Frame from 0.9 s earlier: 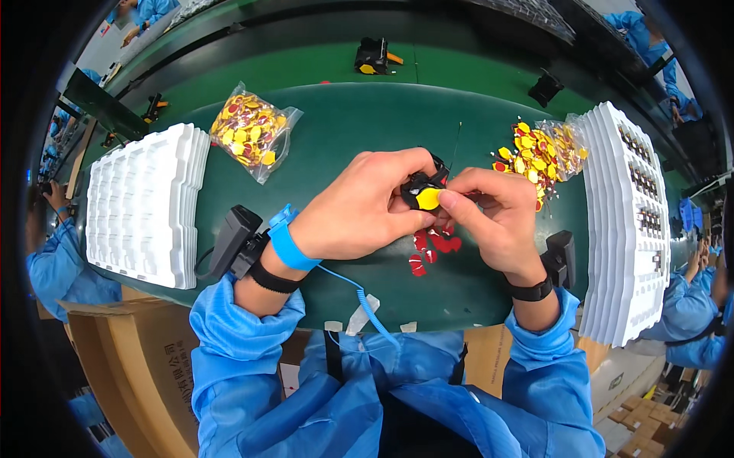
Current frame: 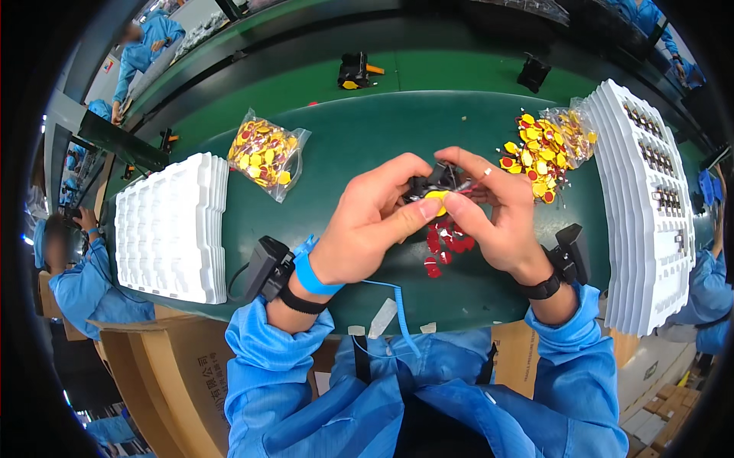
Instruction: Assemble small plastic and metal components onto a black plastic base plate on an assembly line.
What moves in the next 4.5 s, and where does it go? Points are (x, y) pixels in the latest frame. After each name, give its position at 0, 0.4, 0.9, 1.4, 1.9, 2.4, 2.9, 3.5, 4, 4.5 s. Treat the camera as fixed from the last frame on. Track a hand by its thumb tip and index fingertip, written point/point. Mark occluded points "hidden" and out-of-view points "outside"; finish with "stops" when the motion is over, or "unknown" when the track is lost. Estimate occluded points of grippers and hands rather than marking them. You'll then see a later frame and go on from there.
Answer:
black plastic base housing: (434, 188) (438, 195) (379, 197) (367, 173) (375, 183) (391, 197) (382, 187) (392, 195) (394, 193) (498, 68)
yellow disc with wire: (436, 203) (440, 218) hidden hidden hidden hidden hidden hidden hidden (503, 80)
metal bar component with ribbon cable: (680, 240) (680, 240) (680, 240) (680, 240) (680, 240) (604, 241) (426, 172) (411, 184) (417, 180) hidden
left hand: (433, 201)/(432, 191) (435, 203)/(437, 196) (398, 179)/(412, 177) (375, 174)/(373, 172) (381, 182)/(379, 180) (393, 191)/(402, 172) (388, 179)/(384, 182) (398, 184)/(388, 188) (406, 193)/(393, 187) (393, 183)/(385, 188)
right hand: (442, 201)/(446, 156) (436, 216)/(443, 170) (440, 251)/(460, 188) (685, 246)/(687, 239) (682, 244)/(685, 235) (596, 248)/(618, 258) (439, 176)/(450, 158) (418, 197)/(426, 188) (418, 195)/(432, 199) (502, 64)/(516, 72)

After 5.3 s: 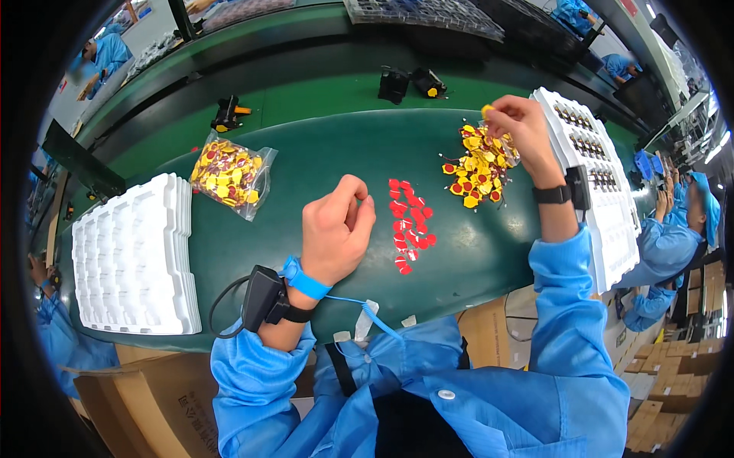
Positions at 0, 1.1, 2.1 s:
yellow disc with wire: (487, 111) (399, 191) (455, 133)
left hand: (369, 201)/(362, 203) (386, 209)/(389, 210) (415, 269)/(413, 260)
right hand: (487, 114)/(489, 120) (411, 193)/(406, 199) (467, 138)/(463, 148)

